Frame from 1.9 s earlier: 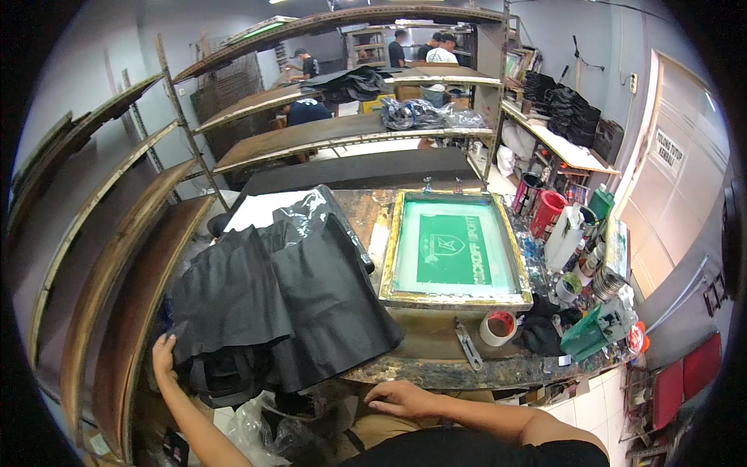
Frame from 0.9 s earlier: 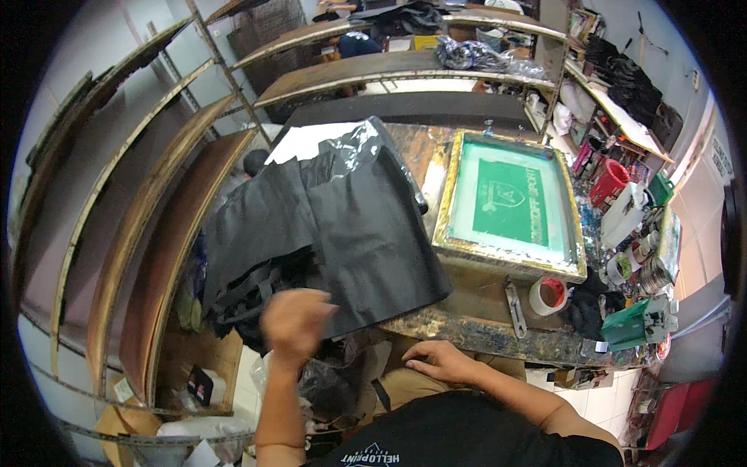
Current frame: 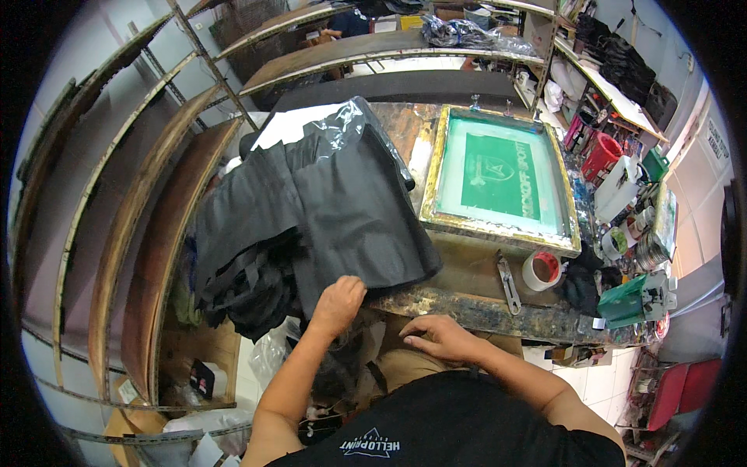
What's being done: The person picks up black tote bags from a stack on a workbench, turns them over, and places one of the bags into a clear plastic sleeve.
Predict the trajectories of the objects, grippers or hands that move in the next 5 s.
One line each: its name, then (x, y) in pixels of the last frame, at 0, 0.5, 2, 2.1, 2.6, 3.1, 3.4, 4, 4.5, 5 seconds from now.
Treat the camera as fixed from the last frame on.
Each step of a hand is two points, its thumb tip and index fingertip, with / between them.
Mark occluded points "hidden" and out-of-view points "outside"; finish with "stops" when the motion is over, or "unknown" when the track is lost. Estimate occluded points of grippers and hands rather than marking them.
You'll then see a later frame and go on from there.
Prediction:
black tote bag: (360, 219) (359, 209) (386, 211) (387, 211) (387, 215) (391, 205) (389, 205) (354, 208) (357, 217) (356, 233)
left hand: (364, 294)/(360, 290) (348, 253)/(345, 252) (378, 280)/(376, 274) (374, 281)/(373, 275) (366, 280)/(366, 278) (346, 259)/(348, 257) (372, 269)/(371, 264) (376, 278)/(375, 263) (368, 276)/(361, 261) (363, 287)/(336, 270)
right hand: (407, 342)/(404, 335) (381, 308)/(372, 276) (376, 266)/(378, 272) (373, 268)/(376, 271) (374, 278)/(370, 270) (400, 283)/(403, 284) (385, 302)/(382, 282) (366, 256)/(365, 242) (391, 296)/(391, 285) (426, 359)/(419, 341)

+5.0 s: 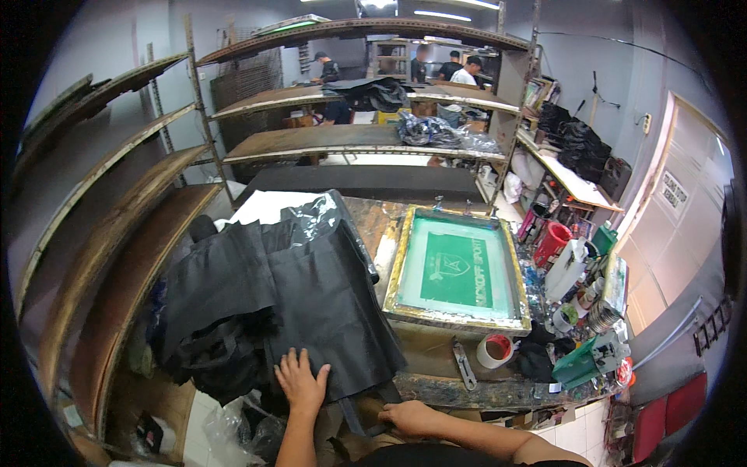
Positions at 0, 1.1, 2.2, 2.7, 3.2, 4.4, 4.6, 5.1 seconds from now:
black tote bag: (330, 318) (335, 342) (224, 287) (215, 273) (228, 278) stops
left hand: (328, 368)/(302, 350) (300, 360)/(299, 354) (163, 313)/(158, 307) (162, 252)/(159, 234) (170, 310)/(159, 300) (330, 369)/(329, 362) (335, 366)/(333, 363) (343, 359)/(335, 359)
right hand: (388, 433)/(380, 418) (378, 450)/(363, 433) (366, 430)/(354, 410) (360, 419)/(351, 407) (361, 413)/(355, 401) (372, 406)/(368, 393) (373, 405)/(368, 393) (352, 379)/(353, 363)

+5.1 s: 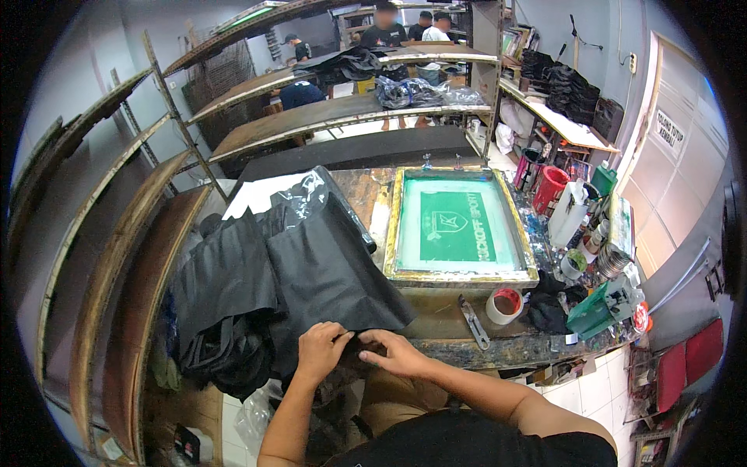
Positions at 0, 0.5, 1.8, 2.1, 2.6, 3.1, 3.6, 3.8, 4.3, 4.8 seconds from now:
black tote bag: (333, 280) (330, 282) (331, 270) (331, 272) (342, 280) (335, 304) (348, 330) (346, 332) (329, 322) (210, 264)
left hand: (350, 334)/(342, 335) (357, 337)/(358, 334) (344, 323)/(340, 319) (328, 327)/(315, 313) (321, 326)/(315, 320) (322, 350)/(287, 340) (325, 371)/(314, 369) (346, 353)/(340, 348) (302, 353)/(297, 350) (139, 279)/(144, 280)
right hand: (361, 353)/(361, 337) (365, 332)/(370, 340) (341, 316)/(340, 307) (344, 320)/(345, 311) (397, 381)/(392, 370) (402, 398)/(396, 384) (414, 418)/(408, 414) (411, 419)/(403, 413) (392, 415)/(377, 405) (366, 413)/(347, 389)

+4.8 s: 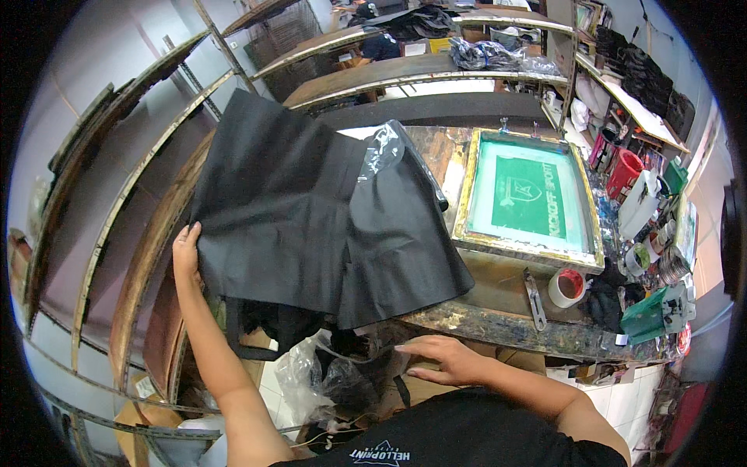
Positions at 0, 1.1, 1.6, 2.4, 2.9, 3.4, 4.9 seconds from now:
black tote bag: (274, 210) (286, 221) stops
black tote bag: (399, 245) (399, 245) (399, 245) (401, 247) (402, 229) (398, 227) (407, 281)
left hand: (198, 223)/(203, 224) (409, 326)/(403, 308) (402, 312)/(399, 304) (401, 308)/(398, 304) (386, 265)/(382, 263) (388, 279)/(386, 277) (400, 317)/(398, 308)
right hand: (412, 376)/(398, 349) (435, 364)/(429, 351) (448, 357)/(445, 344) (447, 359)/(444, 346) (403, 298)/(397, 276) (392, 268)/(395, 268) (444, 398)/(431, 387)

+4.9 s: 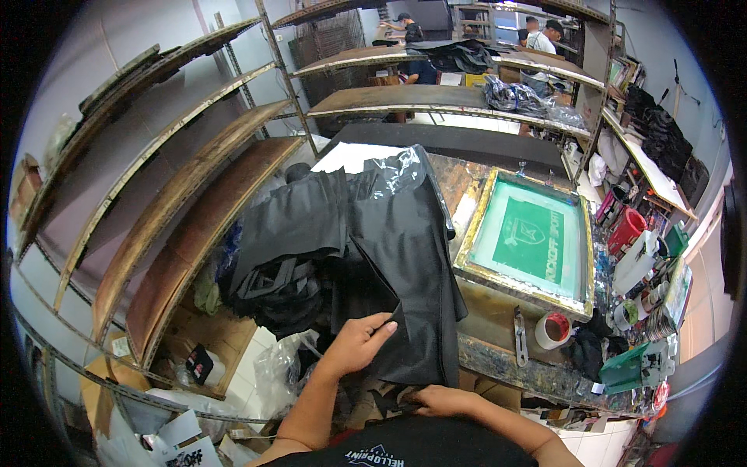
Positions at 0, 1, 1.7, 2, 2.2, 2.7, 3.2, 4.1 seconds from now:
black tote bag: (403, 298) (296, 227) (305, 223) stops
left hand: (392, 328)/(390, 320) (223, 234)/(233, 236) (207, 260)/(194, 261) (389, 340)/(388, 320) (386, 332)/(384, 316) (383, 328)/(381, 320) stops
right hand: (416, 416)/(406, 404) (401, 381)/(396, 353) (409, 373)/(408, 361) (406, 375)/(405, 362) (412, 375)/(411, 362) stops

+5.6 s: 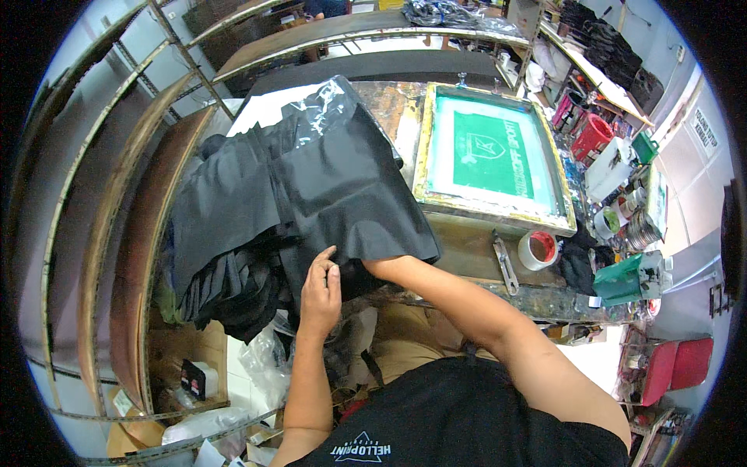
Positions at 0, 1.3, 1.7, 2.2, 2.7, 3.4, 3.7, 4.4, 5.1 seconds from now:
black tote bag: (353, 204) (374, 273) (352, 267) (205, 208) (218, 211) (228, 203) stops
black tote bag: hidden hidden hidden (350, 218) (350, 218) (350, 218) (350, 218) (353, 204) (348, 203)
left hand: (332, 270)/(333, 268) (355, 300)/(357, 291) (312, 290)/(296, 280) (138, 236)/(142, 234) (156, 257)/(156, 259) (369, 302)/(359, 282) (365, 299)/(356, 280) (332, 256)/(328, 259) (345, 266)/(344, 260)
right hand: (359, 255)/(356, 247) (397, 379)/(405, 370) (389, 380)/(384, 366) (393, 388)/(370, 361) (392, 370)/(377, 351) (391, 349)/(384, 338) (404, 341)/(398, 332) (380, 311)/(365, 286) (349, 250)/(344, 238)

